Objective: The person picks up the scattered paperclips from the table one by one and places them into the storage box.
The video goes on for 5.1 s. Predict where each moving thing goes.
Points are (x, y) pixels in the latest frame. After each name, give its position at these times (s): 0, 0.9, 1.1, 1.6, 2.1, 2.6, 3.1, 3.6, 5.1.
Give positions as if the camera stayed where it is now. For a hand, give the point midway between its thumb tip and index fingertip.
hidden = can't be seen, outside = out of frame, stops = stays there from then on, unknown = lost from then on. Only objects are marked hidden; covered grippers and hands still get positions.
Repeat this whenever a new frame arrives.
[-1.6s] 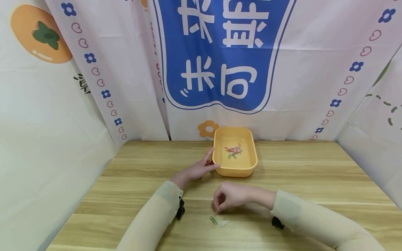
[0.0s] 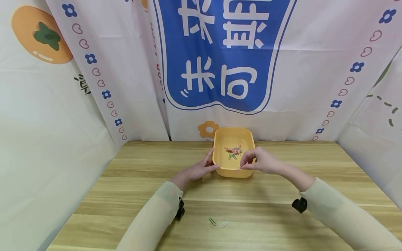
pink paperclip: (241, 169) (239, 142) (239, 138) (243, 139) hidden hidden hidden hidden hidden
right hand: (235, 168) (234, 141) (234, 137) (237, 137) (238, 138) (237, 137) (234, 140) (231, 162) (220, 221)

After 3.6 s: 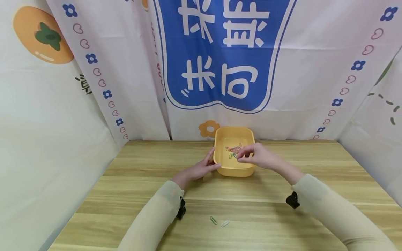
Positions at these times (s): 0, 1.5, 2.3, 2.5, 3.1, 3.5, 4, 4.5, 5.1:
white paperclip: (225, 223) (225, 223) (224, 224) (223, 224) (222, 224) (224, 215) (230, 207) (236, 197) (239, 164)
right hand: (232, 161) (221, 220) (220, 221) (220, 221) (220, 220) (221, 213) (226, 206) (232, 195) (235, 163)

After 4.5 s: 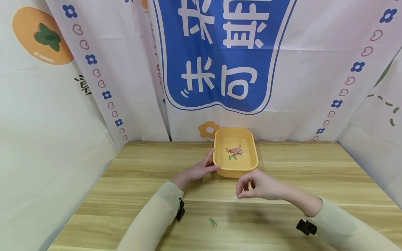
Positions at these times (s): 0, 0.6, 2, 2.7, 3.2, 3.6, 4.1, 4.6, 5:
white paperclip: (236, 198) (238, 165) (235, 136) hidden hidden hidden hidden hidden hidden
right hand: (232, 197) (235, 164) (232, 137) (229, 139) (228, 140) (228, 148) (222, 181) (212, 207) (208, 219)

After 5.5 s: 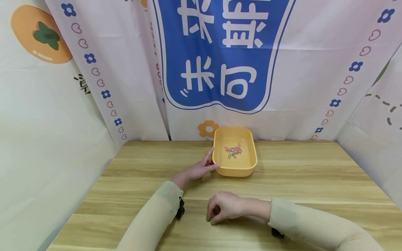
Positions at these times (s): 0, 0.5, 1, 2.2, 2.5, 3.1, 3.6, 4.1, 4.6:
green paperclip: (211, 220) (210, 221) (210, 223) (210, 224) (212, 223) (221, 208) (229, 190) (235, 169) (235, 151)
right hand: (205, 222) (206, 221) (207, 220) (207, 222) (209, 221) (217, 205) (226, 189) (231, 168) (233, 149)

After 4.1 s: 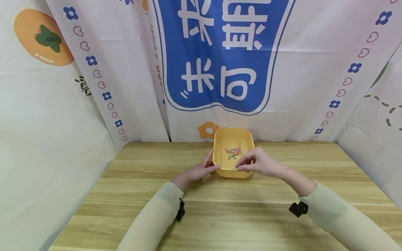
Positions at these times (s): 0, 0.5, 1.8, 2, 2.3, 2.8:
green paperclip: (235, 169) (235, 152) (237, 139) hidden hidden hidden
right hand: (231, 169) (233, 150) (233, 138) stops

